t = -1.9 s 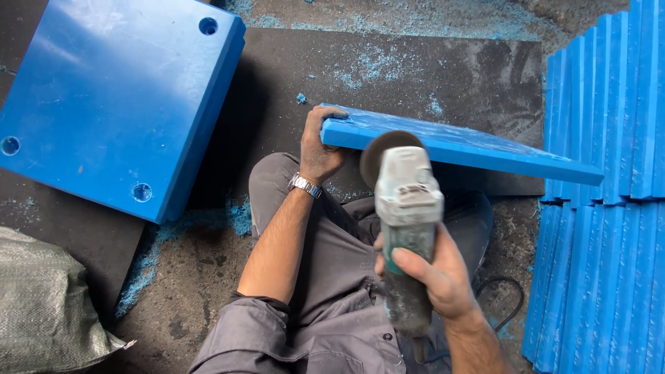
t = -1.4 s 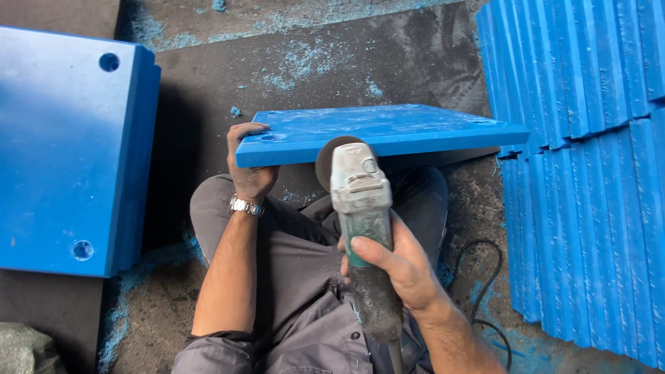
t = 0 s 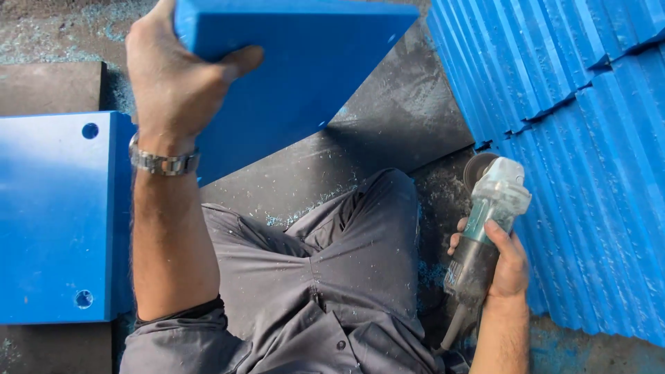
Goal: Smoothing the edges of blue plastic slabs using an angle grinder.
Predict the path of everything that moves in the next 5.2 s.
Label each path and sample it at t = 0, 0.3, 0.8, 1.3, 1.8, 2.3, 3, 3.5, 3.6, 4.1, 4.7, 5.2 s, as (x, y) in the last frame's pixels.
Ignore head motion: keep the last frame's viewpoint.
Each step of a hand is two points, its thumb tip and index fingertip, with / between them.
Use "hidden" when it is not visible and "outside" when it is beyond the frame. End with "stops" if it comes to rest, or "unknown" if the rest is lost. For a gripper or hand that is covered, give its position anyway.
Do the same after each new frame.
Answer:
angle grinder: (485, 223) (475, 226) (491, 225) (491, 227) (496, 232) (494, 212) (483, 216) (452, 218) (471, 218) (426, 223) (390, 234) (308, 248)
blue plastic slab with corner holes: (286, 83) (238, 97) (299, 88) (322, 142) (300, 146) (301, 153) (307, 154) (301, 156) (302, 155) (303, 157) (299, 158) (299, 162)
left hand: (257, 59)/(220, 20) (355, 42)/(340, 16) (384, 74)/(380, 28) (256, 172)/(218, 135) (233, 173)/(194, 153) (237, 183)/(202, 161) (241, 188)/(208, 162) (241, 189)/(206, 163) (241, 190)/(206, 163) (243, 189)/(205, 163) (244, 189)/(206, 162) (238, 188)/(203, 172)
right hand: (491, 224)/(477, 209) (480, 228)/(466, 212) (499, 235)/(480, 210) (499, 240)/(473, 212) (505, 244)/(475, 215) (499, 219)/(478, 192) (481, 227)/(464, 200) (446, 233)/(432, 211) (461, 227)/(447, 203) (415, 241)/(405, 217) (374, 250)/(370, 226) (298, 269)/(304, 235)

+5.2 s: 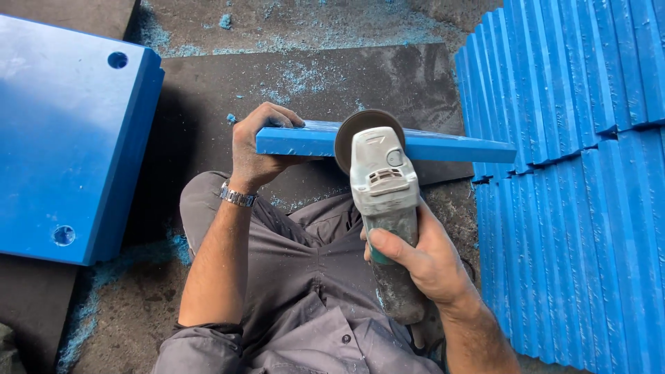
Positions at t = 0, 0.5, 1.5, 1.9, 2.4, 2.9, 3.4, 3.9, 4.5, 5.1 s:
angle grinder: (389, 220) (384, 223) (379, 224) (322, 251) (473, 254) (574, 281) (466, 241) (461, 242) (460, 224) (460, 224)
blue plastic slab with corner holes: (382, 141) (384, 142) (373, 145) (388, 142) (387, 146) (386, 155) (350, 133) (345, 124) (388, 148) (386, 181)
left hand: (314, 153)/(290, 128) (311, 149)/(288, 130) (311, 151)/(291, 130) (316, 149)/(300, 132) (324, 159)/(305, 141) (324, 167)/(303, 144) (301, 143)/(274, 123) (265, 132)/(259, 121) (316, 151)/(282, 130) (313, 219)/(297, 209)
right hand: (382, 236)/(380, 209) (372, 231)/(371, 206) (361, 238)/(358, 217) (319, 261)/(313, 235) (478, 255)/(451, 236) (578, 294)/(556, 261) (446, 255)/(480, 239) (443, 254)/(471, 239) (509, 217)/(517, 208) (536, 194)/(517, 202)

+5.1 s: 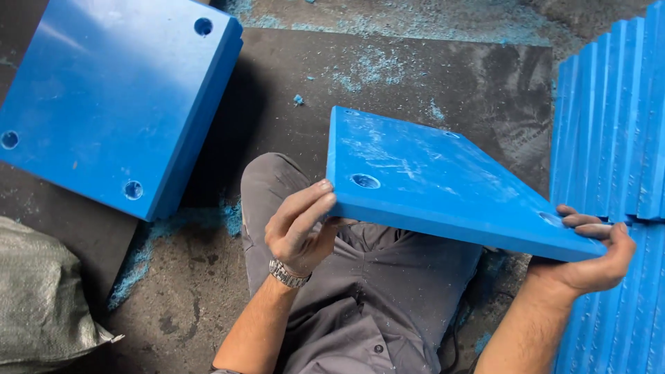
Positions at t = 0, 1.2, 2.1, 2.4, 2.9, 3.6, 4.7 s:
blue plastic slab with corner holes: (436, 182) (408, 182) (285, 192) (149, 165) (31, 148) (39, 117) (213, 129)
left hand: (346, 210)/(331, 196) (351, 230)/(331, 179) (209, 274)/(211, 206) (95, 263)/(123, 217) outside/(18, 208) (39, 179)/outside (456, 222)/(457, 213)
right hand: (619, 234)/(590, 237) (530, 240)/(514, 238) (434, 221)/(419, 209) (303, 171)/(300, 166) (173, 175)/(187, 177) (145, 131)/(183, 145) (652, 351)/outside

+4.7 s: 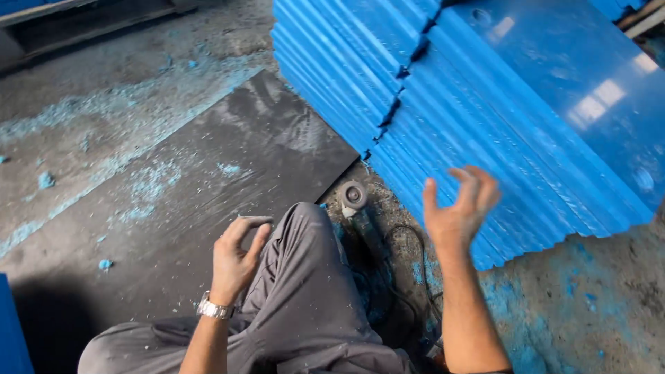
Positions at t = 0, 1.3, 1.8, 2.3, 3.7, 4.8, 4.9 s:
angle grinder: (364, 223) (364, 223) (364, 223) (364, 223) hidden (386, 225) (390, 220)
blue plastic slab with corner holes: (572, 99) (604, 154) (486, 190) (349, 232) (232, 200) stops
left hand: (263, 227)/(261, 220) (354, 177)/(349, 175) (421, 105)/(384, 33) (175, 272)/(137, 233) (249, 208)/(220, 203) (239, 214)/(209, 208) (239, 215)/(210, 210)
right hand: (431, 183)/(452, 176) (521, 264)/(577, 254) unknown

